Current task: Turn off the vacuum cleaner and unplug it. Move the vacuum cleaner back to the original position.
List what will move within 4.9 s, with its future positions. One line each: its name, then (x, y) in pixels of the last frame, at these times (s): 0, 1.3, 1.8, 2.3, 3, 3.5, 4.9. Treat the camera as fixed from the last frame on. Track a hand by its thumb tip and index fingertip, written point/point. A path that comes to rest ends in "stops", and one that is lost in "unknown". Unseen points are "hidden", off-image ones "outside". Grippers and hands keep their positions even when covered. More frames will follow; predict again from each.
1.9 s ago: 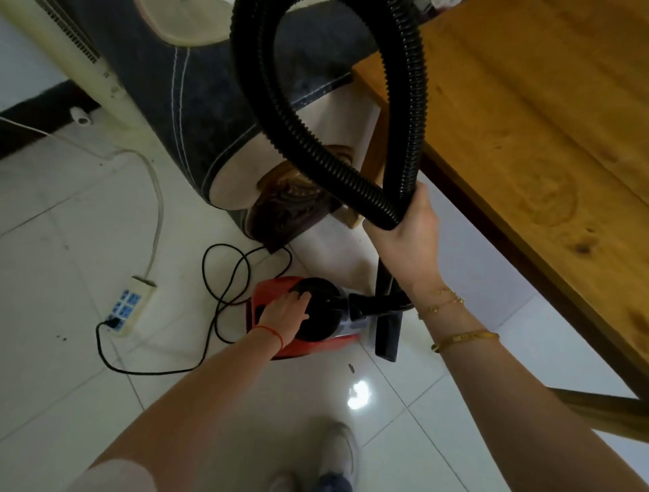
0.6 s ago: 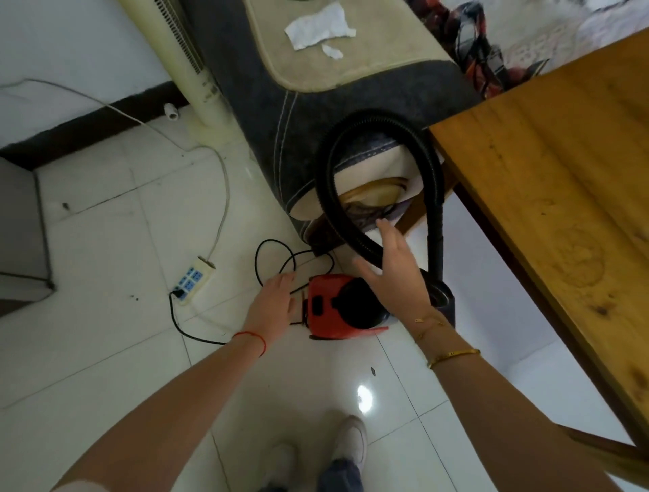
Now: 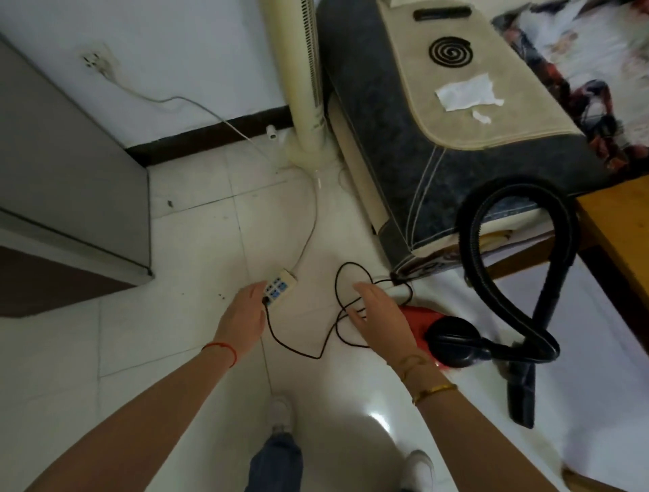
black power cord with plug: (337, 320) (332, 314) (328, 317) (329, 318) (351, 309) (352, 315) (359, 310)
left hand: (260, 306)/(263, 278) (265, 308)/(259, 292) (264, 308)/(259, 293) (265, 303)/(260, 290) (350, 301)/(341, 312) (346, 308)/(337, 311) (367, 307)/(364, 307)
right hand: (348, 306)/(354, 284) (260, 300)/(264, 296) (263, 301)/(262, 305) (298, 270)/(297, 278) (375, 302)/(368, 307) (372, 323)/(372, 322) (365, 310)/(358, 316)

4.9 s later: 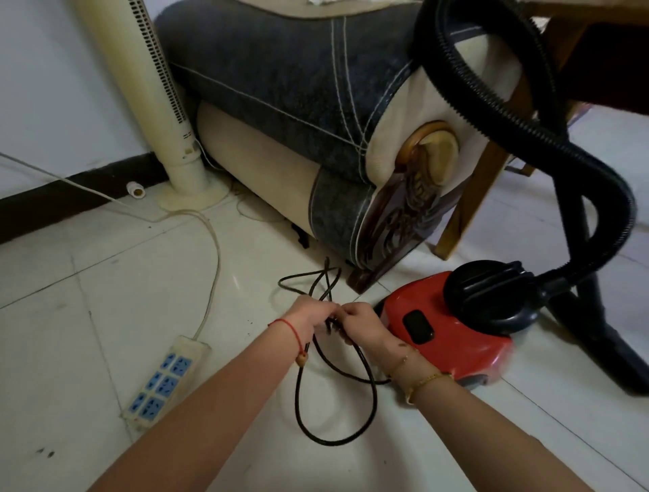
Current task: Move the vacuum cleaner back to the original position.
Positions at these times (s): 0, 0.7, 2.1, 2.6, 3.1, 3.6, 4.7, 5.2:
red and black vacuum cleaner: (456, 320) (456, 320) (453, 324) (443, 318) (432, 309) outside hidden hidden
black ribbed vacuum hose with nozzle: (542, 147) (542, 147) (500, 153) (485, 163) (500, 118) hidden hidden hidden
black power cord with plug: (330, 345) (408, 253) (503, 254) (494, 251) (494, 223) hidden hidden hidden
left hand: (340, 310)/(335, 314) (463, 285)/(440, 266) (488, 273)/(496, 250) (468, 265)/(478, 253) (467, 245)/(476, 227) unknown
right hand: (339, 315)/(333, 329) (521, 214)/(536, 207) (548, 190)/(582, 162) (542, 187)/(552, 178) (596, 126)/(587, 115) unknown

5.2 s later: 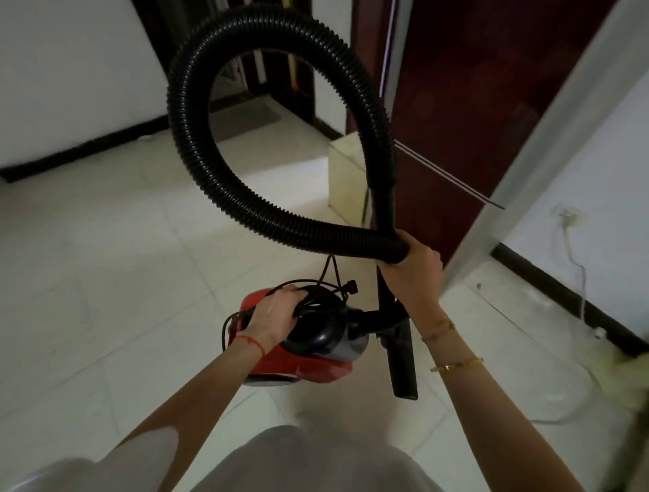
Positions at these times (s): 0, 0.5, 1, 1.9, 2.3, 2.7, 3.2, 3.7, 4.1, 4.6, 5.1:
red and black vacuum cleaner: (302, 335) (191, 266) (130, 199) (22, 126) (5, 104) outside outside outside (15, 95) (49, 131) (54, 138)
black ribbed vacuum hose with nozzle: (319, 236) (170, 170) (86, 112) outside outside outside outside outside (3, 65) (39, 108) (39, 119)
black power cord with plug: (319, 285) (193, 225) (122, 168) (18, 105) outside outside outside outside (15, 86) (44, 126) (47, 135)
left hand: (291, 316)/(310, 301) (175, 249)/(189, 236) (112, 186)/(121, 178) (9, 118)/(14, 113) outside outside outside outside (11, 93)/(16, 90) (46, 129)/(50, 127) (51, 136)/(55, 135)
right hand: (377, 253)/(384, 231) (219, 169)/(220, 159) (130, 105)/(130, 98) (21, 54)/(20, 46) outside outside outside outside (22, 61)/(19, 57) (55, 102)/(54, 98) (56, 111)/(55, 107)

